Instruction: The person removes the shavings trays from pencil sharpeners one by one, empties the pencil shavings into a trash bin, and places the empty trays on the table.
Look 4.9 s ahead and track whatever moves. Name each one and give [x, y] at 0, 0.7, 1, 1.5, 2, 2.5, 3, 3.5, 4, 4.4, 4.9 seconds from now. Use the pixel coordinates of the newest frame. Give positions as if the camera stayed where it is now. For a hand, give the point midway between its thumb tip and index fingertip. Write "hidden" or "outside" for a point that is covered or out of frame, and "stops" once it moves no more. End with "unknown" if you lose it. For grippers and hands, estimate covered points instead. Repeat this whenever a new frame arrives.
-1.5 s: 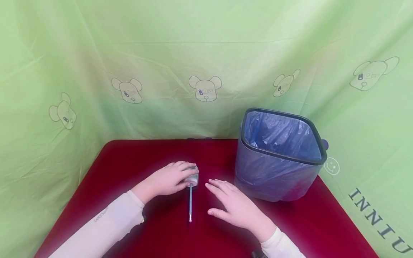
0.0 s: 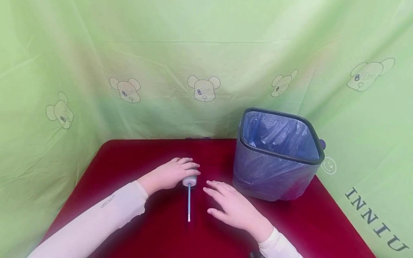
left hand: [193, 177] [194, 178] [195, 178] [195, 179] [194, 180] [191, 183] stops

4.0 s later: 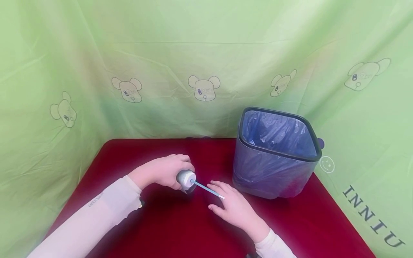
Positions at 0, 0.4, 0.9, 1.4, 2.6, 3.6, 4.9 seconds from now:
left hand: [190, 182] [189, 180] [191, 180] [191, 179] [195, 182] [198, 185] [199, 186]
right hand: [213, 197] [212, 198] [211, 195] [211, 193] [211, 190] [203, 188] [201, 189]

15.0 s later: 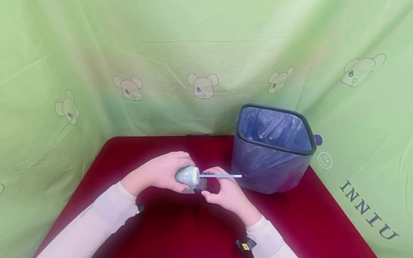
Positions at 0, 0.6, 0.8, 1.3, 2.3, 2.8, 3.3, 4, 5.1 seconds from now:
pale blue pencil sharpener with a pencil in it: [187, 177] [186, 177] [186, 176] [186, 176] [184, 175] [184, 174] [183, 174] [184, 171] [183, 169]
left hand: [194, 180] [194, 180] [194, 181] [193, 181] [192, 178] [191, 178] [191, 177] [190, 174] [189, 172]

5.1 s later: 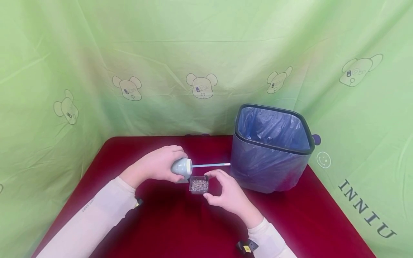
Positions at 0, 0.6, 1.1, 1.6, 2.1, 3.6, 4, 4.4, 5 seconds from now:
pale blue pencil sharpener with a pencil in it: [181, 168] [181, 170] [180, 170] [180, 172] [179, 175] [181, 183] stops
left hand: [188, 172] [187, 173] [186, 173] [186, 175] [185, 178] [186, 185] [187, 187] stops

